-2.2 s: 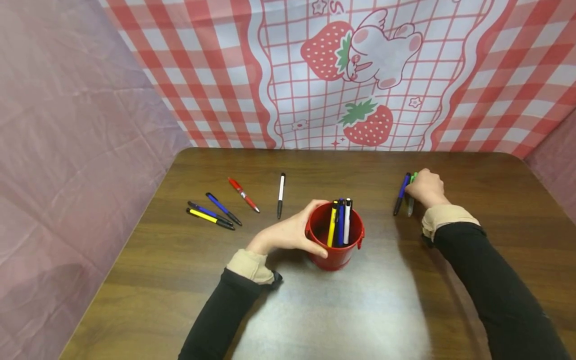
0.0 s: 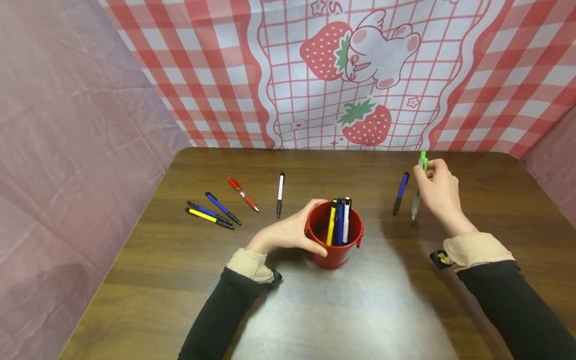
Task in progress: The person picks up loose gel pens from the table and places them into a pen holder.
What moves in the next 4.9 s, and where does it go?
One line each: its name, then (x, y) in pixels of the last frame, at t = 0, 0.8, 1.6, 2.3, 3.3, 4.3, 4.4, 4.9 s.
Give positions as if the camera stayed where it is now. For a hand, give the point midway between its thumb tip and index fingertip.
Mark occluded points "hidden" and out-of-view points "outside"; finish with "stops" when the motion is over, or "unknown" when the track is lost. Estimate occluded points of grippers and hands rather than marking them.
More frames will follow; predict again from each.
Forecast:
green gel pen: (419, 185) (407, 169) (365, 185) (335, 210) (328, 222) stops
right hand: (425, 166) (417, 153) (379, 164) (342, 187) (331, 208) (334, 203) (339, 198) (384, 166)

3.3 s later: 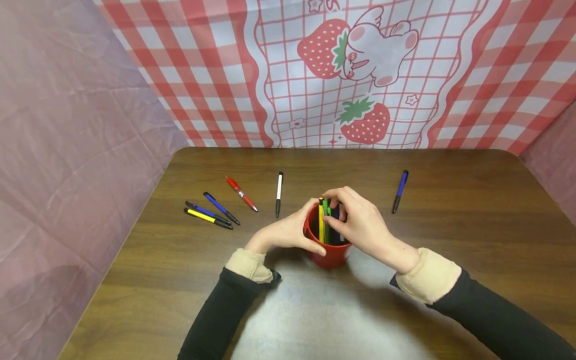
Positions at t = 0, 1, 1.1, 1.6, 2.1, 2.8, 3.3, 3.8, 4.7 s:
blue gel pen: (400, 191) (400, 191) (400, 191) (400, 191) (400, 191) (402, 191) (406, 192) (407, 193) (424, 174)
right hand: (329, 207) (333, 203) (337, 197) (383, 164) (403, 165) (408, 180) (404, 193) (405, 193) (419, 172)

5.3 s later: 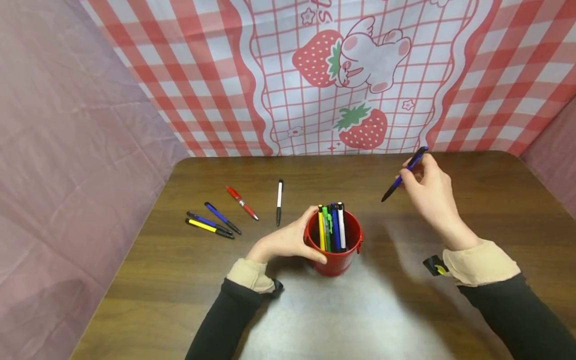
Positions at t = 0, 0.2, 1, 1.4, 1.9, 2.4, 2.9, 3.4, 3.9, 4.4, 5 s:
blue gel pen: (404, 174) (397, 175) (377, 185) (361, 201) (349, 218) (344, 225) stops
right hand: (408, 167) (400, 168) (384, 174) (368, 193) (356, 203) (351, 211) (347, 221) (345, 222) (353, 222) (345, 236) (344, 236)

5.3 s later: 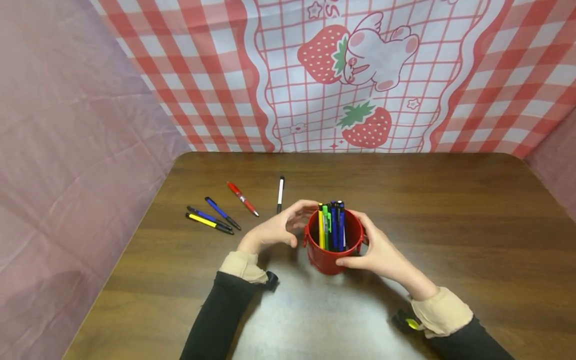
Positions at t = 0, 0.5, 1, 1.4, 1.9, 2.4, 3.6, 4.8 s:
white gel pen: (280, 197) (280, 197) (281, 198) (280, 198) (282, 192) (284, 183) (312, 203) (316, 218)
left hand: (316, 221) (295, 194) (288, 195) (284, 195) (287, 192) (291, 184) (315, 196) (319, 205)

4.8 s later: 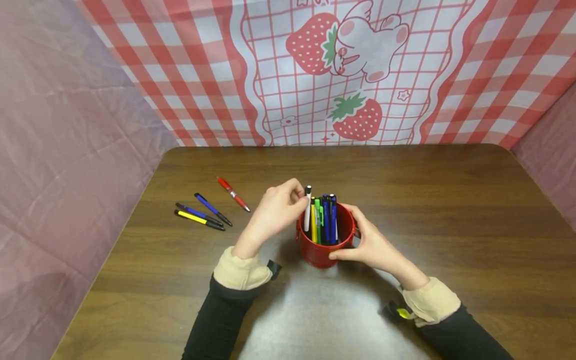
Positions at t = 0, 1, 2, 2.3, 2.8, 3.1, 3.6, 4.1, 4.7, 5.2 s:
red gel pen: (234, 194) (234, 194) (238, 193) (236, 192) (230, 167) (225, 151) (248, 155) (285, 179) (304, 196) (308, 205)
left hand: (310, 199) (267, 184) (246, 204) (245, 203) (242, 177) (243, 166) (268, 168) (299, 192) (314, 205) (316, 207)

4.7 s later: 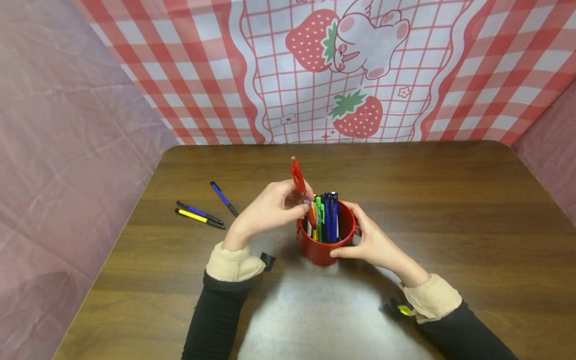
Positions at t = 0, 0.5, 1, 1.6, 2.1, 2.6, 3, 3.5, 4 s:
red gel pen: (304, 194) (308, 203) (310, 218) stops
left hand: (314, 203) (316, 205) (316, 206) (320, 203) (317, 199) (290, 175) (240, 181) (231, 195) (234, 202)

